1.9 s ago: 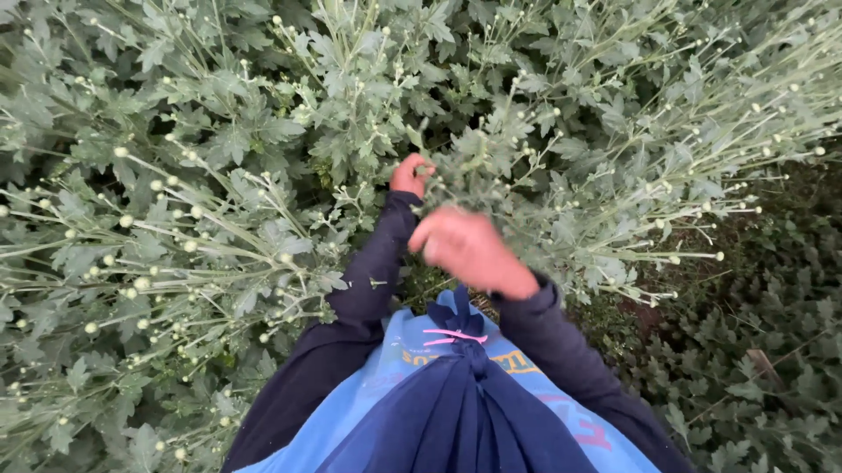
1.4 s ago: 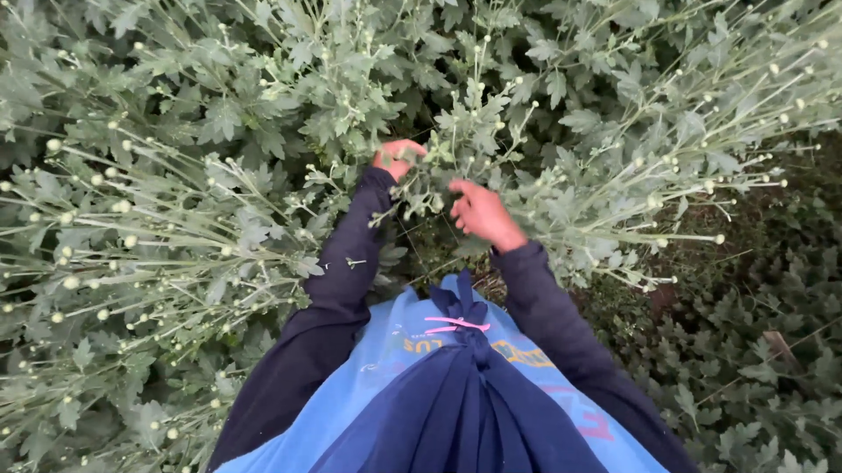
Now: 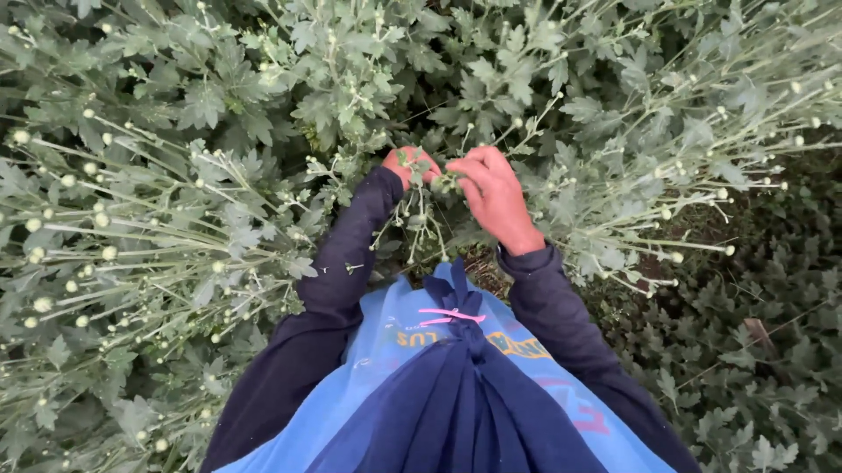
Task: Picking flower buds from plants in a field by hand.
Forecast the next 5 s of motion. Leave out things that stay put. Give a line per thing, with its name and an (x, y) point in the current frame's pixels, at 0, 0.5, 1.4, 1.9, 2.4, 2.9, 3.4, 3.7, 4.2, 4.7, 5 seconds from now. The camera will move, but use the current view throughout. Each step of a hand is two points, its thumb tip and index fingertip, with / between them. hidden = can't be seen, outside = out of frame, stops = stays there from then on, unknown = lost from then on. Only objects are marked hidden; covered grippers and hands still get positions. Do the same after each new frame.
thin branching stem with small buds: (426, 187) (427, 177) (424, 179) (409, 158) (407, 145) (413, 143) (416, 145) (415, 144) (415, 138) stops
left hand: (442, 180)/(439, 171) (434, 159)/(432, 162) (435, 163)/(432, 161) (428, 136)/(419, 128) (420, 119)/(412, 116) (419, 112)/(411, 111) stops
right hand: (462, 177)/(454, 175) (449, 176)/(452, 182) (443, 166)/(438, 158) (461, 173)/(454, 172) (435, 179)/(438, 169) (436, 179)/(440, 162) (459, 175)/(453, 166) (460, 173)/(452, 164) (431, 172)/(447, 189) (435, 165)/(455, 170) (446, 164)/(455, 172)

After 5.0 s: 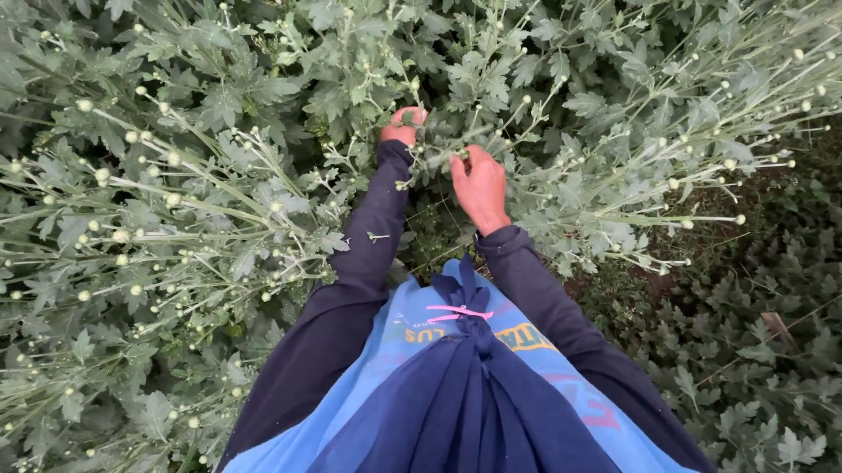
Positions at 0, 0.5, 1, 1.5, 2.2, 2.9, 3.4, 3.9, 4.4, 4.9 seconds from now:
left hand: (425, 112)/(418, 112) (411, 107)/(401, 109) (412, 107)/(403, 109) (422, 107)/(413, 109) (399, 97)/(375, 81) (311, 88)/(284, 78) (339, 70)/(335, 68) (277, 68)/(257, 52) (291, 50)/(275, 47) (320, 48)/(309, 35)
right hand: (451, 163)/(460, 170) (450, 172)/(448, 162) (446, 163)/(446, 164) (428, 165)/(426, 176) (411, 139)/(409, 127) (442, 56)/(452, 43) (374, 61)/(365, 48) outside outside outside

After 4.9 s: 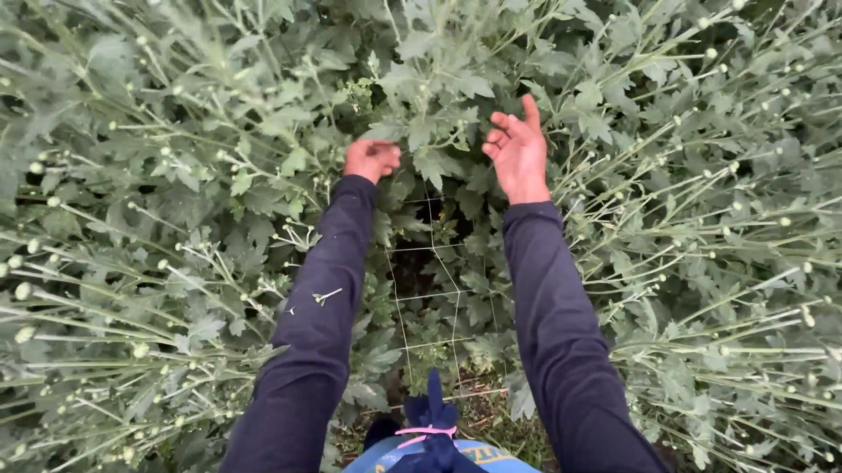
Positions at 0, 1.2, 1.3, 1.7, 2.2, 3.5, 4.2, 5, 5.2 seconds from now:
leafy chrysanthemum stem with buds: hidden (469, 94) (475, 95) (468, 95) (468, 98) (498, 129) (458, 116) (452, 118) (464, 114)
left hand: (399, 155)/(393, 138) (424, 145)/(426, 139) (427, 148)/(427, 141) (426, 148)/(429, 144) (433, 156)/(434, 146) (465, 178)/(460, 181) (432, 160)/(425, 163) (428, 164)/(420, 167) (417, 163)/(424, 157)
right hand: (509, 117)/(525, 97) (419, 155)/(421, 155) (423, 153)/(431, 154) (441, 157)/(435, 152) (443, 160)/(431, 157) (478, 188)/(485, 202) (472, 194)/(485, 188) (480, 193)/(474, 181) (478, 199)/(477, 195)

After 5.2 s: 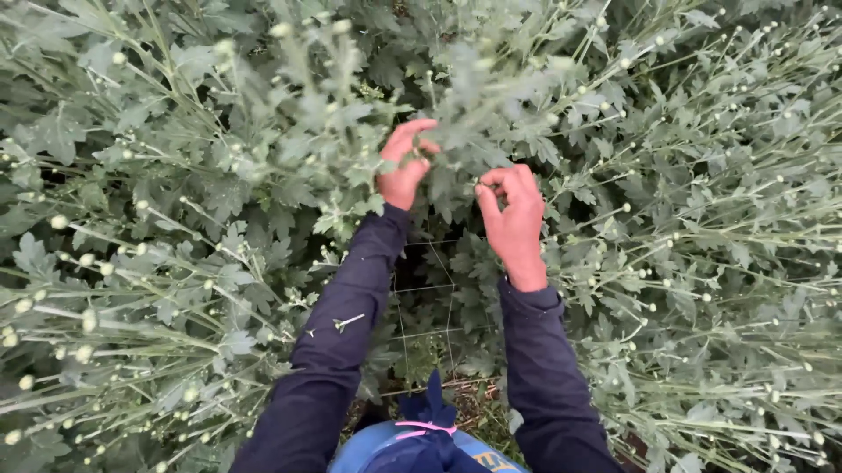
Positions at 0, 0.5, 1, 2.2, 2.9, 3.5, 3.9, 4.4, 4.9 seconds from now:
leafy chrysanthemum stem with buds: (471, 112) (521, 149) (521, 134) (531, 165) (548, 164) (549, 171) (553, 185) (538, 196) hidden
left hand: (428, 154)/(434, 149) (468, 163)/(471, 151) (461, 166)/(459, 163) (486, 165)/(486, 141) (467, 167)/(468, 167) (469, 176)/(470, 178) (469, 175)/(467, 174) (466, 161)/(463, 163) (353, 110)/(352, 106)
right hand: (483, 186)/(482, 181) (414, 223)/(398, 220) (466, 166)/(472, 160) (420, 188)/(413, 188) (473, 172)/(474, 169) (479, 176)/(472, 175) (485, 185)/(490, 184) (453, 227)/(452, 236) (412, 218)/(407, 218)

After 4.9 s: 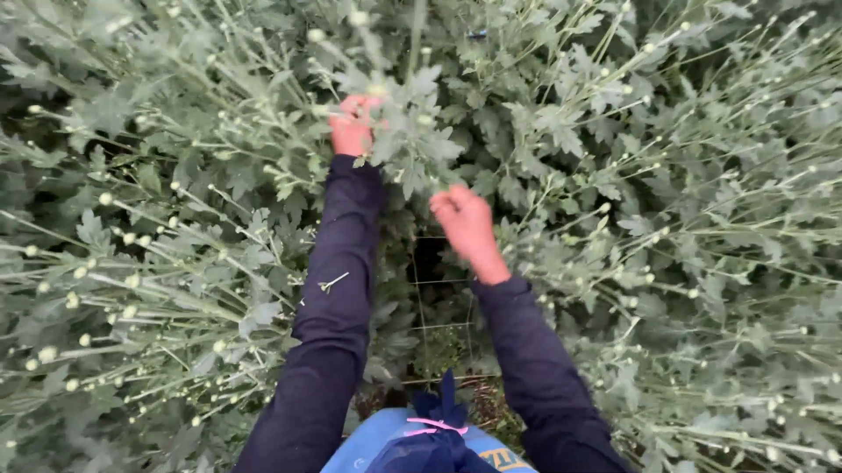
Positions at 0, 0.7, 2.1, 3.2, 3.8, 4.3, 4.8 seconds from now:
leafy chrysanthemum stem with buds: hidden hidden (388, 161) (328, 177) (362, 158) (383, 142) (327, 142)
left hand: (382, 105)/(382, 101) (399, 172)/(402, 165) (397, 184)/(387, 181) (349, 190)/(352, 193) (381, 195)/(369, 205) (392, 177)/(378, 163) (377, 186)/(356, 181)
right hand: (435, 207)/(430, 207) (473, 198)/(465, 197) (416, 207)/(414, 199) (392, 206)/(392, 205) (411, 201)/(414, 200) (407, 200)/(408, 192) (414, 207)/(417, 205)

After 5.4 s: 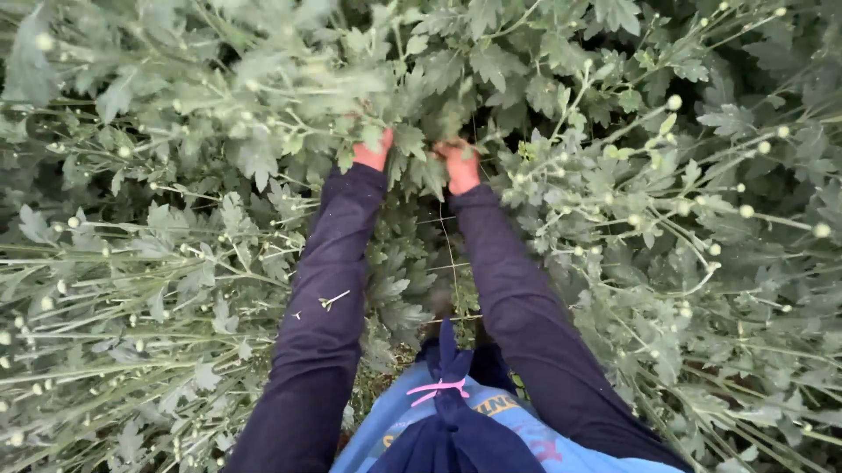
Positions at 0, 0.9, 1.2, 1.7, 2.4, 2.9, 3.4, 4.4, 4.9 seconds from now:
leafy chrysanthemum stem with buds: (329, 89) (372, 82) (393, 100) (434, 121) (470, 105) (471, 125) (472, 141) (481, 154) (497, 160)
left hand: (392, 130)/(371, 113) (391, 149)/(349, 123) (404, 164)/(387, 163) (439, 182)/(429, 167) (452, 187)/(453, 179) (461, 214)/(465, 211) (462, 223)/(467, 224) (450, 211)/(450, 215) (453, 226)/(453, 232)
right hand: (435, 142)/(440, 137) (480, 327)/(471, 298) (422, 244)/(422, 238) (444, 205)/(438, 200) (464, 249)/(467, 248) (471, 286)/(475, 289) (472, 279)/(474, 282) (424, 311)/(449, 300) (461, 297)/(456, 304)

